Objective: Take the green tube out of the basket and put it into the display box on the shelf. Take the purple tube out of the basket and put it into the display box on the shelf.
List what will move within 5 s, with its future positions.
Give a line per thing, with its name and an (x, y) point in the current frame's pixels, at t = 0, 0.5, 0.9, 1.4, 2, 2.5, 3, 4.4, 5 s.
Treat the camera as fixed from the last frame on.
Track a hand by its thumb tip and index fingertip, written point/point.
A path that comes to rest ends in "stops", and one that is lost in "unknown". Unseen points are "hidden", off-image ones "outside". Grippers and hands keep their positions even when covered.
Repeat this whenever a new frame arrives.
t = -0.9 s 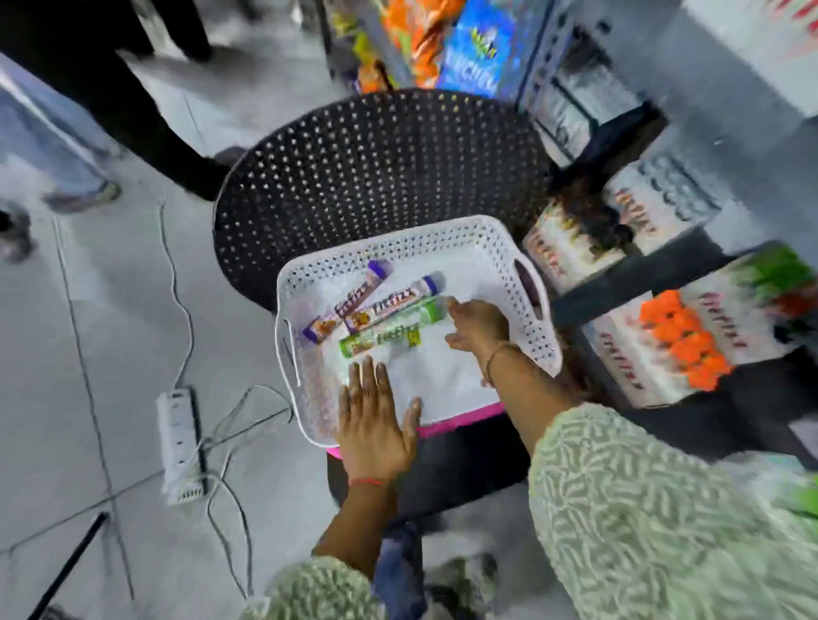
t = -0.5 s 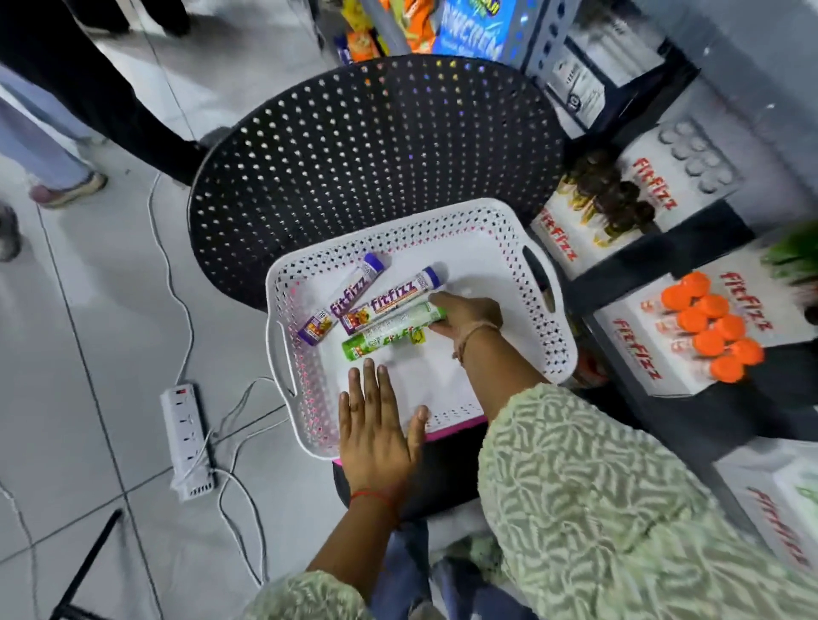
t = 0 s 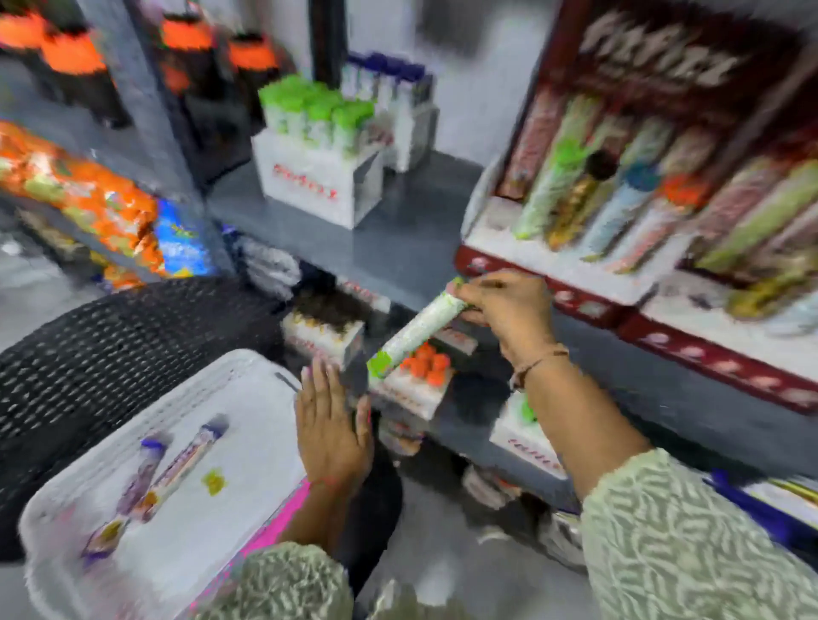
green fitfizz tube: (417, 330) outside (816, 258) (789, 266) hidden hidden hidden (768, 268) (768, 268)
purple fitfizz tube: (180, 468) (180, 468) (180, 468) (180, 468) (180, 468) (180, 468) (233, 439) (751, 243) (745, 245)
left hand: (362, 386)/(331, 369) (631, 371)/(591, 335) (631, 367)/(588, 340) (643, 376)/(603, 329) (274, 473)/(246, 450) (198, 544)/(168, 535) (211, 530)/(186, 526) (595, 345)/(558, 313) (597, 352)/(561, 307)
right hand: (441, 287)/(461, 296) outside (805, 222)/outside (770, 239)/(785, 206) (335, 390)/(329, 387) (223, 442)/(205, 426) (264, 431)/(258, 410) (768, 204)/(761, 172) (768, 218)/(736, 196)

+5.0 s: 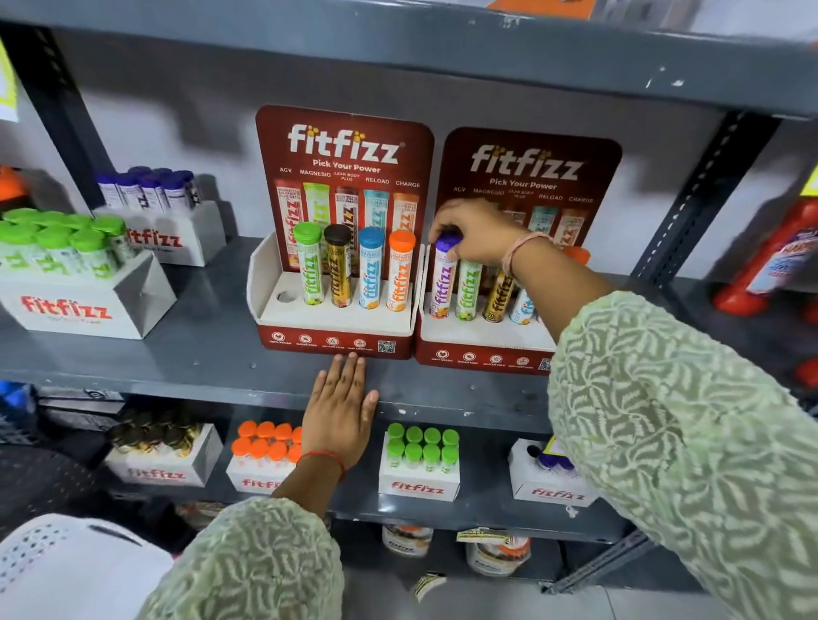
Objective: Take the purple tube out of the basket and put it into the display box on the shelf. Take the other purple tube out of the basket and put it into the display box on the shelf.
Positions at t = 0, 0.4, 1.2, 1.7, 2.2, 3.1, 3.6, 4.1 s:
purple fitfizz tube: outside outside outside outside outside (184, 363) (267, 249) (253, 248)
left hand: (375, 389)/(356, 356) (373, 395)/(357, 354) (373, 386)/(356, 352) (140, 566)/(125, 550) outside (166, 459)/(160, 445) (270, 367)/(257, 359) (265, 378)/(254, 347)
right hand: (454, 251)/(432, 239) (458, 251)/(436, 242) (467, 260)/(441, 231) (211, 469)/(200, 464) outside (190, 329)/(198, 313) (261, 192)/(282, 187) (269, 213)/(251, 214)

